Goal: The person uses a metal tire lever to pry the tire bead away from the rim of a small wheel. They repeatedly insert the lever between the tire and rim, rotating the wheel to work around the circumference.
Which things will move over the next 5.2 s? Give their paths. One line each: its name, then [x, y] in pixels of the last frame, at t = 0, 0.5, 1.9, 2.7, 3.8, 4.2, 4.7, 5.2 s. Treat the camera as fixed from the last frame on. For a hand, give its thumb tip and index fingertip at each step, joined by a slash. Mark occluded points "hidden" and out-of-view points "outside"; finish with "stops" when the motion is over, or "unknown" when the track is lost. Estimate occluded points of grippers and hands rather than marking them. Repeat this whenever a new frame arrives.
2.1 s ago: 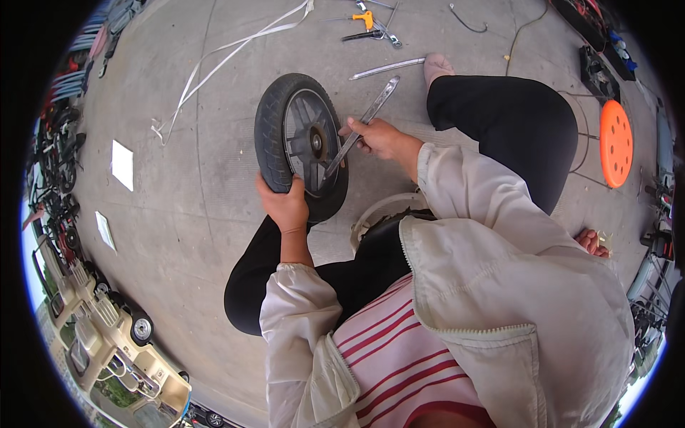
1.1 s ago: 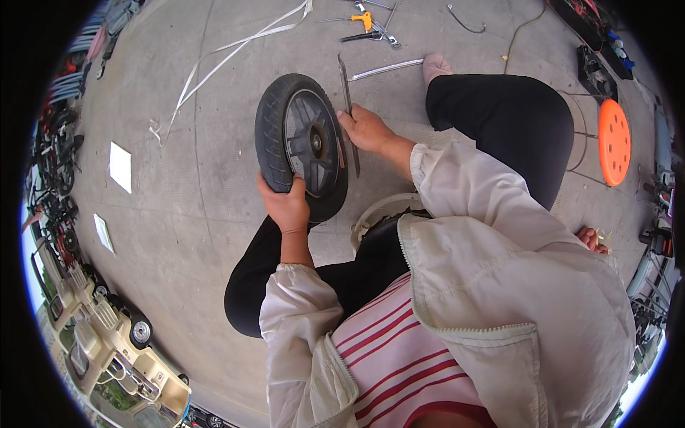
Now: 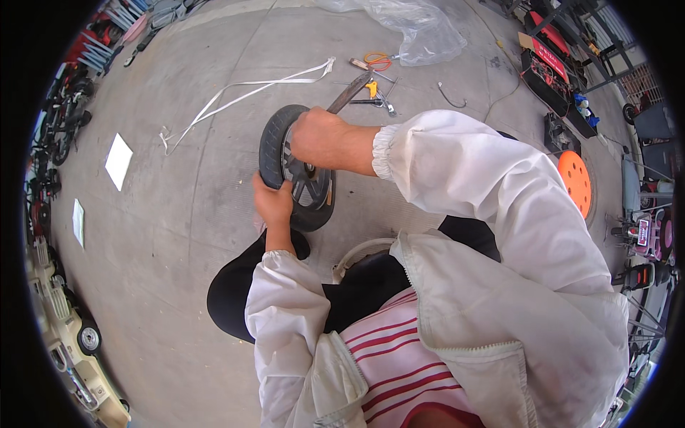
small spoked wheel with black tire: [298, 169] [299, 172] [296, 161] [306, 163] [308, 174] [317, 171] [320, 167] [292, 182]
flat metal tire lever: [319, 122] [278, 124] [340, 161] [332, 192] [346, 183] [354, 196] [370, 153] [333, 168]
left hand: [287, 180]/[261, 170] [286, 181]/[267, 165] [285, 179]/[265, 162] [289, 166]/[271, 170] [301, 172]/[291, 165] [313, 166]/[301, 158] [316, 156]/[308, 156] [262, 171]/[270, 178]
right hand: [318, 151]/[319, 145] [293, 149]/[289, 146] [310, 171]/[311, 164] [319, 192]/[314, 187] [344, 192]/[349, 183] [345, 201]/[356, 198] [347, 180]/[358, 166] [315, 187]/[318, 177]

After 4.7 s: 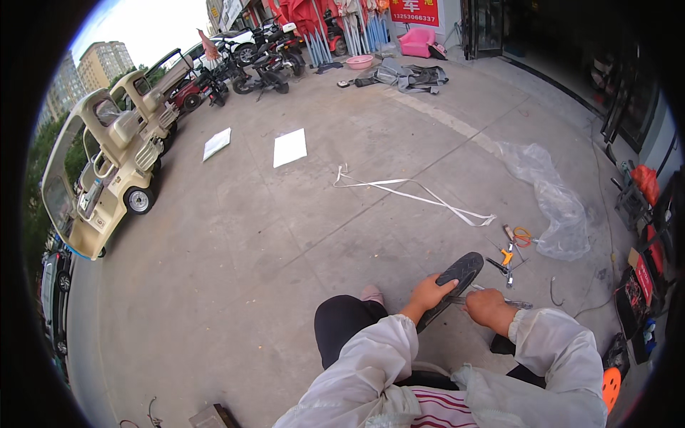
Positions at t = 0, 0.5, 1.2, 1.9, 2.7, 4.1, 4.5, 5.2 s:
small spoked wheel with black tire: [451, 290] [423, 285] [423, 282] [432, 281] [453, 287] [454, 289] [459, 291] [464, 294]
flat metal tire lever: [488, 302] [460, 296] [426, 306] [447, 301] [485, 295] [490, 265] [494, 265] [513, 279]
left hand: [456, 281]/[447, 277] [412, 263]/[409, 271] [405, 265]/[401, 270] [420, 267]/[413, 269] [450, 288]/[438, 267] [432, 293]/[432, 282] [441, 295]/[441, 282] [439, 301]/[444, 279]
right hand: [463, 309]/[474, 305] [440, 300]/[446, 295] [421, 311]/[424, 308] [442, 306]/[449, 304] [471, 305]/[482, 301] [485, 275]/[491, 268] [494, 273]/[501, 264] [513, 296]/[516, 292]

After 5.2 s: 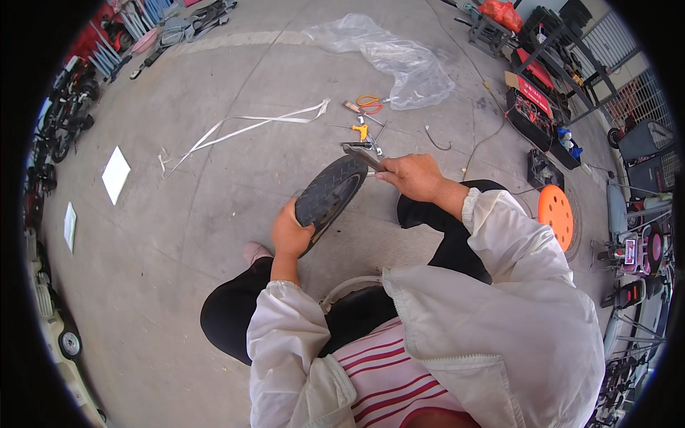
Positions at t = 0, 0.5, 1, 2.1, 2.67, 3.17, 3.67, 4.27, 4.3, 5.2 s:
small spoked wheel with black tire: [330, 201] [313, 205] [296, 209] [304, 205] [308, 203] [309, 208] [298, 202] [300, 201] [299, 201] [311, 224]
flat metal tire lever: [369, 159] [420, 162] [388, 229] [368, 208] [344, 186] [338, 195] [333, 202] [328, 232] [327, 232] [364, 208]
left hand: [309, 225]/[298, 200] [295, 227]/[281, 206] [278, 230]/[259, 217] [293, 224]/[277, 215] [300, 209]/[283, 206] [295, 210]/[284, 207] [281, 215]/[272, 209] [284, 215]/[262, 193] [284, 216]/[262, 193] [301, 220]/[275, 213]
right hand: [381, 177]/[383, 170] [434, 162]/[404, 161] [386, 221]/[384, 212] [384, 217]/[373, 207] [370, 189]/[362, 186] [322, 190]/[322, 188] [352, 211]/[327, 201] [333, 241]/[334, 235] [332, 243]/[336, 239] [370, 217]/[372, 214]

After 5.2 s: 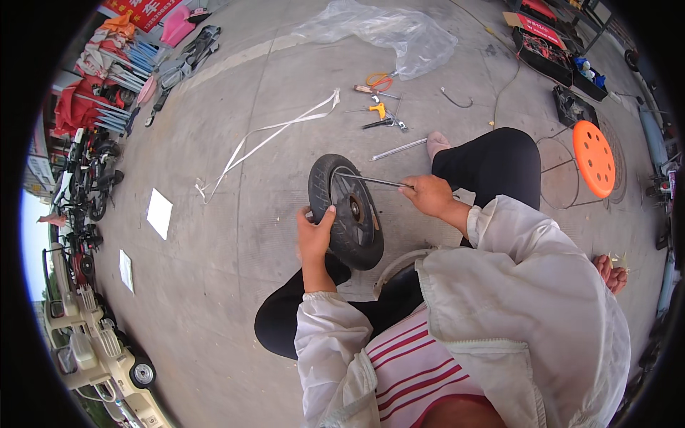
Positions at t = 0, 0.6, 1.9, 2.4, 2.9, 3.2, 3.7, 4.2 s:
small spoked wheel with black tire: [347, 211] [352, 215] [347, 191] [345, 201] [336, 196] [338, 196] stops
flat metal tire lever: [394, 184] [391, 145] [380, 164] [362, 155] [373, 200] [363, 222] [373, 218] [380, 217]
left hand: [334, 209]/[312, 208] [340, 213]/[320, 214] [343, 204]/[321, 195] [337, 209]/[313, 196] [318, 204]/[299, 195] [318, 201]/[299, 198] [333, 205]/[307, 202] [335, 203]/[304, 195]
right hand: [401, 192]/[404, 189] [410, 144]/[407, 138] [394, 166]/[388, 162] [359, 185]/[360, 179] [378, 209]/[373, 203] [367, 232]/[370, 228] [380, 229]/[380, 225] [381, 225]/[389, 224]

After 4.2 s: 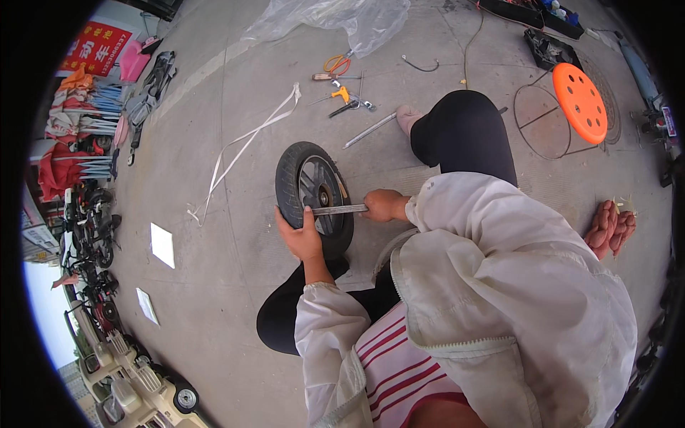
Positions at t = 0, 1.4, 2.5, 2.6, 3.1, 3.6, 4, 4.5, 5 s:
small spoked wheel with black tire: [315, 199] [315, 216] [311, 214] [311, 215] [313, 215] [314, 214] [314, 215] [314, 215] [319, 219]
flat metal tire lever: [360, 208] [326, 176] [347, 200] [347, 204] [346, 210] [350, 214] [348, 211] [368, 206] [357, 179]
left hand: [308, 208]/[278, 207] [303, 219]/[279, 220] [296, 217]/[271, 220] [295, 217]/[270, 221] [285, 215]/[273, 221] [279, 221]/[275, 223] [279, 221]/[274, 224] [279, 222]/[274, 226] [283, 222]/[278, 219]
right hand: [362, 216]/[371, 212] [338, 196]/[338, 192] [346, 208]/[335, 203] [347, 213]/[336, 206] [352, 217]/[348, 211] [353, 220]/[350, 213] [355, 218]/[352, 212] [375, 207]/[374, 205] [362, 186]/[362, 178]

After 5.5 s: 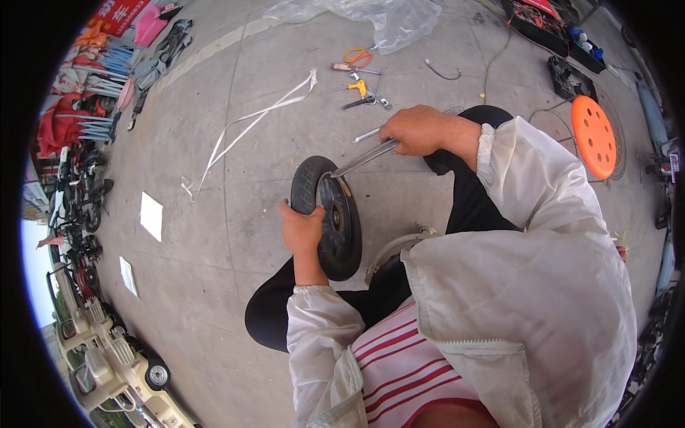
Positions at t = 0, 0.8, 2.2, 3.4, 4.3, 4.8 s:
small spoked wheel with black tire: [326, 216] [324, 181] [323, 187] [318, 189] [322, 189] [330, 197]
flat metal tire lever: [383, 148] [387, 154] [353, 163] [362, 182] [359, 192] [367, 194]
left hand: [321, 207]/[290, 204] [321, 202]/[285, 189] [315, 200]/[288, 195] [306, 198]/[280, 198] [312, 199]/[287, 193] [316, 207]/[299, 204]
right hand: [399, 148]/[390, 142] [399, 152]/[391, 153] [363, 174]/[356, 169] [360, 191]/[347, 183] [367, 197]/[366, 193] [375, 193]/[374, 192]

